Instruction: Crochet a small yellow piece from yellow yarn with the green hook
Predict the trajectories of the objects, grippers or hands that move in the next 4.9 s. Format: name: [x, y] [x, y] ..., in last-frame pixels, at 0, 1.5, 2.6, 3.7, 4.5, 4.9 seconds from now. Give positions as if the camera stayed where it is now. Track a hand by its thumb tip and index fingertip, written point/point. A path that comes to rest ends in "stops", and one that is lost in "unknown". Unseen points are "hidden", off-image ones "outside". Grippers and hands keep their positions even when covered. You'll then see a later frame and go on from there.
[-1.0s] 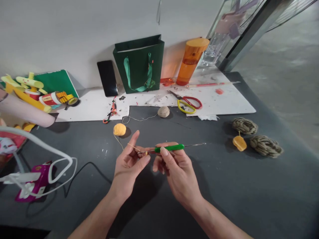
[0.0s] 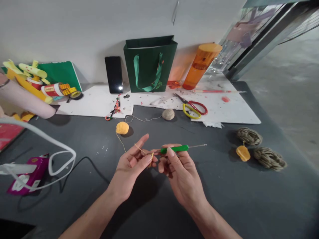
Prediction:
left hand: [153, 154]/[148, 135] [154, 159]/[150, 137] [154, 157]/[150, 139] [160, 167]/[148, 135] [160, 170]/[148, 135] [161, 171]/[148, 135]
right hand: [168, 149]/[164, 149] [167, 150]/[163, 151] [168, 149]/[163, 149] [174, 145]/[170, 145] stops

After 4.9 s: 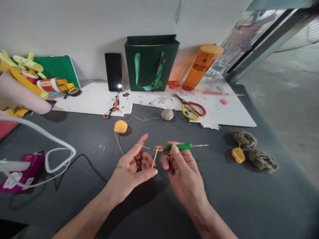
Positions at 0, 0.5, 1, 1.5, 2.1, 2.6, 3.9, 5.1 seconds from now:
green-handled crochet hook: [178, 147] [178, 147] [175, 151] [174, 152] [175, 151] [178, 150] [174, 153] [176, 149]
left hand: [159, 171]/[146, 134] [159, 171]/[146, 134] [155, 160]/[141, 132] [151, 156]/[141, 132] [153, 157]/[144, 134] [154, 158]/[143, 134] [151, 158]/[142, 132] [149, 156]/[145, 133]
right hand: [172, 145]/[168, 145] [171, 146]/[168, 146] [168, 149]/[163, 149] [166, 150]/[161, 150] [167, 150]/[162, 150] [171, 147]/[166, 148] [162, 152]/[162, 153] [169, 150]/[166, 149]

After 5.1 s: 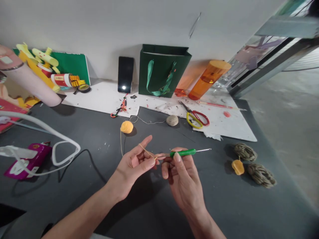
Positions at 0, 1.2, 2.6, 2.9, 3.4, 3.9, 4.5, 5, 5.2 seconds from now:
green-handled crochet hook: [182, 153] [183, 155] [189, 155] [189, 155] [192, 161] [189, 179] [177, 188] [184, 174] [182, 178]
small yellow crochet chain: [156, 157] [154, 159] [154, 159] [154, 160] [152, 159] [152, 159] [157, 166] [156, 163] [156, 162]
left hand: [157, 157]/[151, 136] [159, 161]/[151, 137] [156, 159]/[149, 135] [156, 158]/[148, 134] [153, 157]/[147, 133] [146, 159]/[154, 138] [159, 165]/[153, 139] stops
right hand: [175, 153]/[172, 152] [174, 154]/[171, 156] [180, 153]/[176, 155] [180, 153]/[176, 156] [180, 158]/[177, 162] [169, 171]/[166, 169] [163, 172]/[158, 173] [168, 168]/[165, 167] [166, 171]/[164, 168]

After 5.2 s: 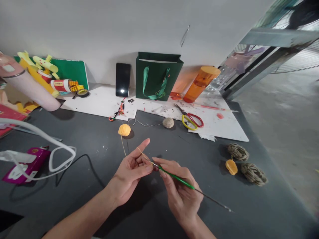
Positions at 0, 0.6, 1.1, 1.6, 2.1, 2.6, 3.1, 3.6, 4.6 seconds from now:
green-handled crochet hook: [176, 177] [182, 180] [186, 175] [189, 171] [180, 172] [181, 168] [181, 167] [181, 164] [180, 163]
left hand: [155, 165]/[149, 140] [153, 162]/[146, 137] [150, 159]/[144, 136] [153, 163]/[147, 138] [154, 166]/[148, 139] [152, 160]/[150, 139] [152, 159]/[147, 138] [150, 162]/[145, 138] [151, 160]/[143, 136]
right hand: [161, 171]/[159, 169] [165, 173]/[164, 168] [171, 168]/[163, 164] [176, 166]/[172, 166] [167, 168]/[164, 166] [169, 164]/[166, 164] [170, 164]/[168, 164] [171, 162]/[167, 163] [169, 160]/[166, 162]

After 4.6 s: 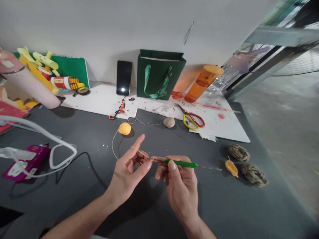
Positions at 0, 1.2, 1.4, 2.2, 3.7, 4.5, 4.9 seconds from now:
green-handled crochet hook: [181, 163] [182, 158] [182, 158] [187, 166] [175, 179] [178, 172] [189, 169]
left hand: [152, 160]/[144, 135] [150, 159]/[147, 136] [150, 159]/[147, 138] [149, 161]/[148, 138] [155, 166]/[152, 141] stops
right hand: [170, 160]/[167, 162] [174, 156]/[170, 159] [175, 156]/[171, 158] [174, 163]/[170, 165] [162, 173]/[162, 171] [164, 168]/[162, 167] [176, 167]/[172, 166]

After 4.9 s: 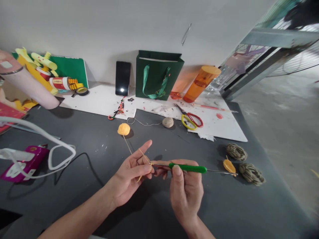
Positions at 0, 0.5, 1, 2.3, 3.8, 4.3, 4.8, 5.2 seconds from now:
green-handled crochet hook: [187, 168] [185, 160] [177, 165] [173, 170] [174, 162] [170, 172] [172, 165] [171, 166]
left hand: [152, 167]/[152, 142] [150, 165]/[152, 144] [155, 166]/[154, 145] [150, 162]/[145, 140] [150, 162]/[149, 142] [151, 164]/[150, 141] [150, 162]/[147, 140] [150, 162]/[146, 140]
right hand: [175, 166]/[171, 166] [178, 158]/[172, 162] [165, 164]/[162, 164] [159, 166]/[158, 164] [165, 160]/[161, 161] [159, 168]/[156, 168] [161, 162]/[159, 163] [160, 163]/[158, 163]

